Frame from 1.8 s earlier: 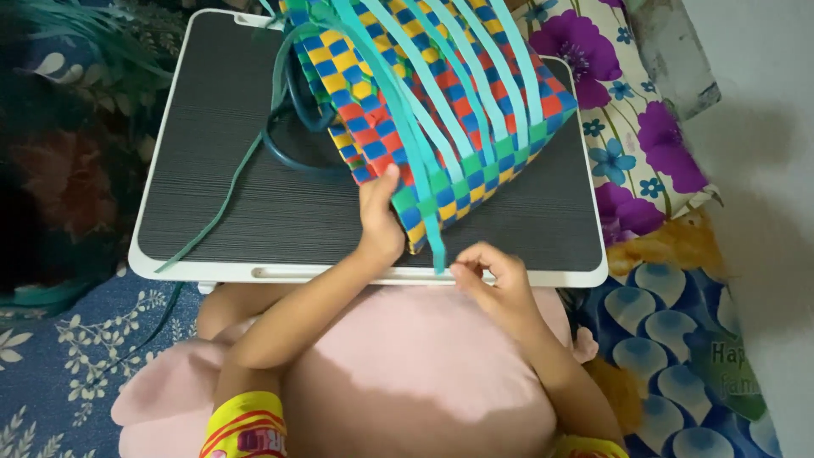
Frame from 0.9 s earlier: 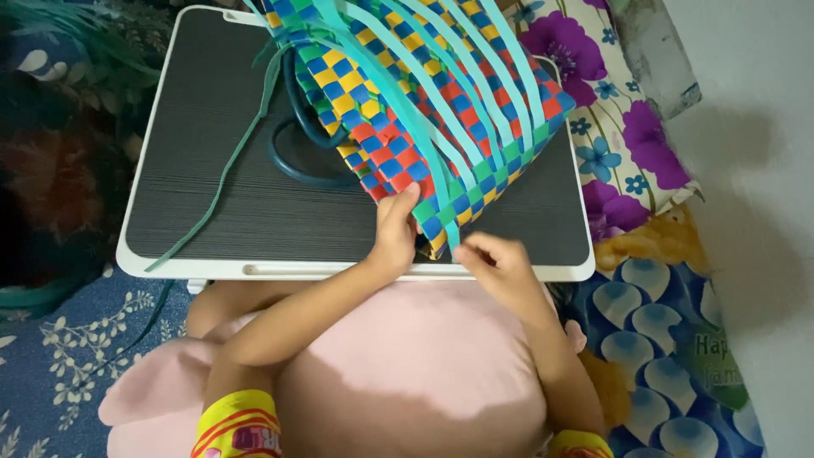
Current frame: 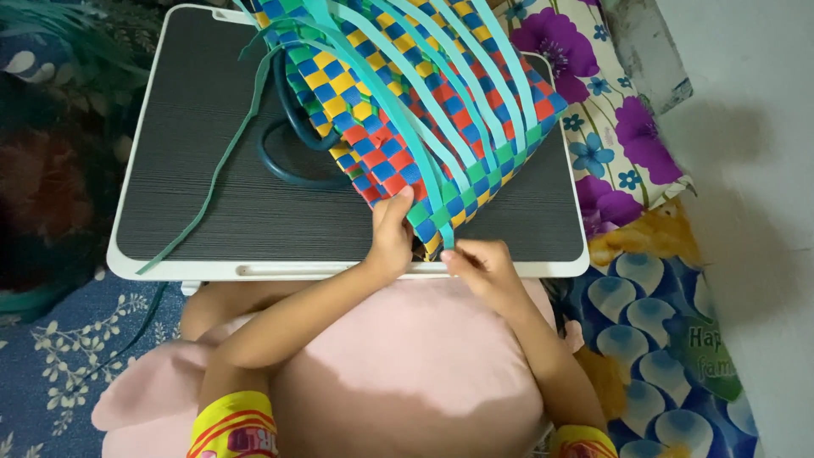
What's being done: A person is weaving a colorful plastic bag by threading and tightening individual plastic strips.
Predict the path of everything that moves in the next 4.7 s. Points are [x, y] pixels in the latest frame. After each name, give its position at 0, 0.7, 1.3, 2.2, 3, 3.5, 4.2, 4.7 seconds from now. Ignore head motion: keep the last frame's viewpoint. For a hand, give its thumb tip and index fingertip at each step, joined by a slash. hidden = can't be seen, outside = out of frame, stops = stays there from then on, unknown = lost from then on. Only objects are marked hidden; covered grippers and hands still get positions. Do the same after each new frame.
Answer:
teal plastic strip: [375, 84] [374, 83] [376, 80] [379, 85] [380, 86] [378, 86] [367, 64] [367, 64]
left hand: [409, 176]/[423, 208] [417, 190]/[428, 219] [421, 189]/[428, 223] [425, 185]/[429, 218] stops
right hand: [445, 250]/[455, 276] [463, 224]/[462, 261] [462, 233]/[453, 242] [495, 244]/[464, 232] [503, 244]/[464, 231] [503, 250]/[460, 228] [512, 255]/[455, 230] [505, 254]/[456, 227]

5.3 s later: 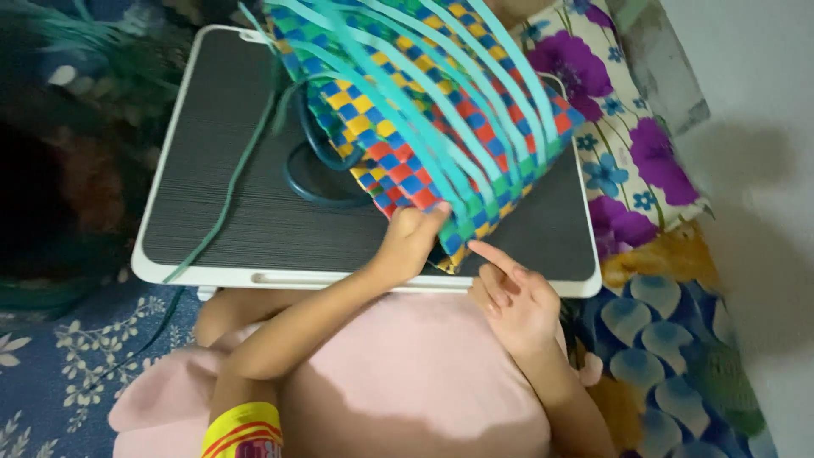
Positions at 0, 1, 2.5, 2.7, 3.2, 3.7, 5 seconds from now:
light turquoise plastic strip: [240, 168] [157, 131] [524, 308] [529, 319] [493, 347] [498, 383] [524, 376]
left hand: [442, 200]/[433, 238] [165, 131]/[169, 125] [523, 366]/[514, 354] [513, 373]/[513, 364] [453, 338]/[460, 310] [432, 239]/[444, 249] [433, 183]/[455, 207]
right hand: [518, 274]/[470, 243] [499, 262]/[477, 267] [527, 173]/[492, 137] [554, 125]/[521, 119] [563, 207]/[545, 277] [460, 242]/[458, 287] [466, 250]/[468, 288]

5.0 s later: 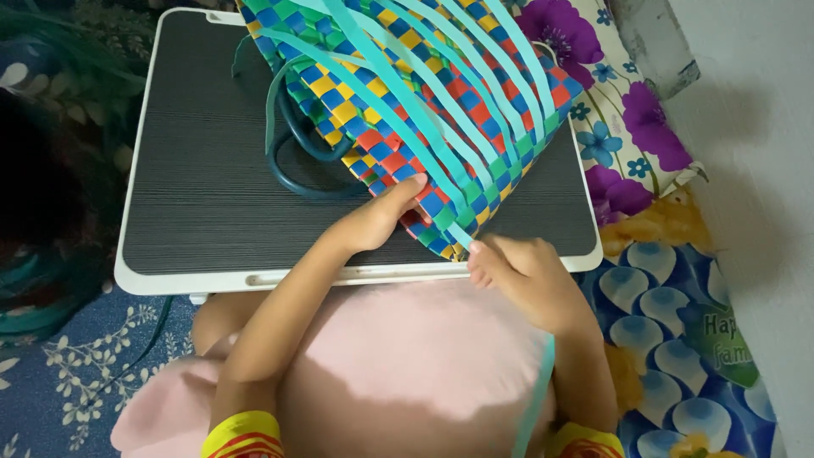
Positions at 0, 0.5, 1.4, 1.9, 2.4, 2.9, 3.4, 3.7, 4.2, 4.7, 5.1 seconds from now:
light turquoise plastic strip: [543, 375] [538, 383] [553, 355] [539, 330] [493, 273] [476, 236] [461, 214] [456, 204] [452, 188] [445, 181] [443, 179]
left hand: [431, 173]/[455, 197] [440, 177]/[458, 213] [430, 173]/[474, 208] [455, 221]/[472, 229] [454, 221]/[466, 242] [454, 216]/[464, 243] [459, 225]/[467, 249] [461, 227]/[463, 250] [459, 221]/[465, 251] [458, 224]/[463, 252] [471, 231]/[463, 257]
right hand: [471, 243]/[474, 281] [477, 237]/[471, 269] [491, 252]/[487, 264] [483, 255]/[484, 272] [485, 250]/[485, 270] [488, 249]/[492, 273] [499, 258]/[501, 286] [501, 285]/[499, 310] [506, 282]/[488, 302] [502, 270]/[503, 294] [493, 268]/[492, 291]

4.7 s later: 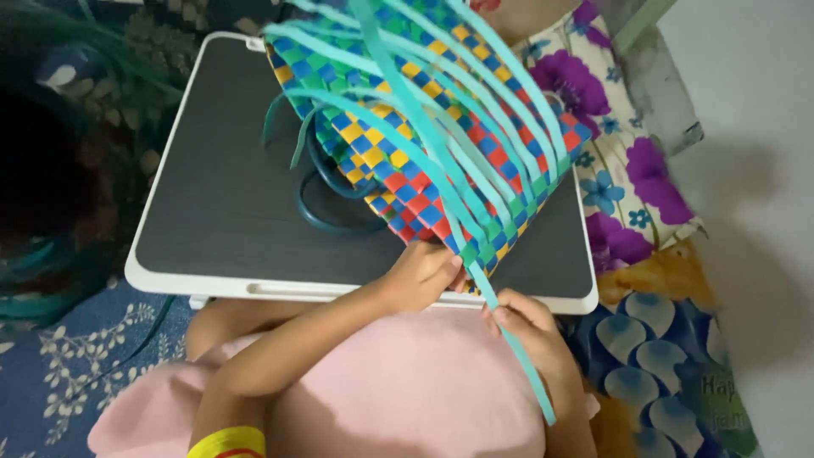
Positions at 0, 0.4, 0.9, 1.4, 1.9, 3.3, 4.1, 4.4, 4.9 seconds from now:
light turquoise plastic strip: [449, 214] [447, 212] [446, 200] [446, 197] [446, 200] [418, 171] [392, 171] [378, 180] [358, 170]
left hand: [457, 256]/[460, 283] [470, 264]/[460, 289] [471, 263]/[463, 287] [468, 262]/[460, 287] [464, 266]/[457, 288] [475, 270]/[465, 296] [472, 270]/[466, 295] [477, 271]/[468, 294] [462, 267]/[458, 294]
right hand: [497, 305]/[497, 330] [488, 303]/[486, 325] [513, 299]/[490, 314] [491, 323]/[484, 335] [501, 317]/[489, 338] [501, 300]/[496, 301] [509, 290]/[506, 311] [506, 287]/[500, 305] [508, 303]/[506, 314]

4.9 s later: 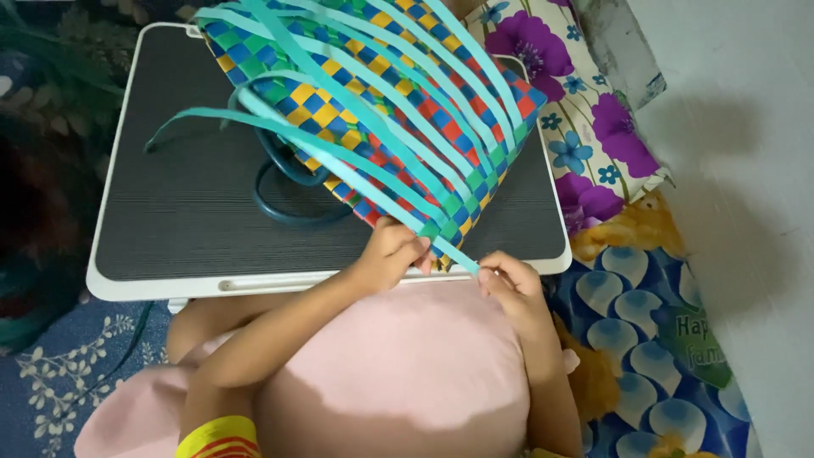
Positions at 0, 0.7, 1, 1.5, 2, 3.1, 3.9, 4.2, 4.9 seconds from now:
light turquoise plastic strip: [318, 153] [311, 152] [304, 150] [310, 156] [305, 156] [316, 144] [313, 143] [305, 142] [313, 128]
left hand: [433, 239]/[431, 267] [430, 241]/[425, 265] [427, 240]/[426, 263] [427, 242]/[426, 267] [428, 240]/[424, 268] [430, 243]/[424, 273] [435, 242]/[429, 269] [435, 242]/[428, 269] [435, 238]/[423, 251]
right hand: [481, 270]/[481, 281] [473, 260]/[466, 267] [457, 279]/[484, 232] [434, 302]/[492, 227] [459, 270]/[466, 260] [446, 266]/[458, 249] [456, 255]/[417, 179] [444, 243]/[409, 192] [483, 106]/[512, 59]

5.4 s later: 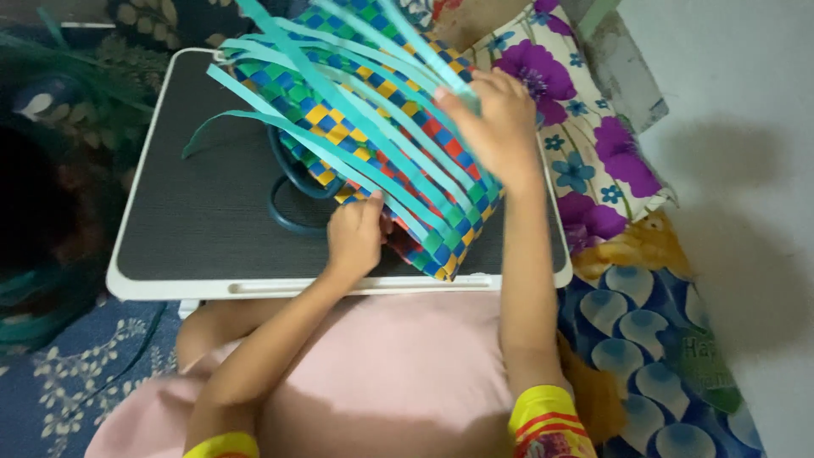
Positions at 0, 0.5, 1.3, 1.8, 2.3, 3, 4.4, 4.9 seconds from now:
multicolored checkered woven bag: [384, 127] [393, 129] [383, 142] stops
bunch of turquoise plastic strips: [375, 108] [379, 118] [353, 131] [367, 132] [442, 117] [607, 109] [326, 216] [161, 205]
left hand: [376, 194]/[387, 237] [359, 172]/[335, 194] [363, 175]/[370, 193] [380, 184]/[388, 179] [376, 206]/[392, 193] [392, 210]/[404, 202] [322, 201]/[349, 141] [169, 160]/[217, 184]
right hand: [445, 88]/[454, 86] [419, 139]/[444, 103] [369, 212]/[388, 133] [393, 184]/[398, 137] [435, 133]/[441, 108] [594, 112]/[604, 97] [321, 271]/[318, 244] [262, 338]/[267, 322]

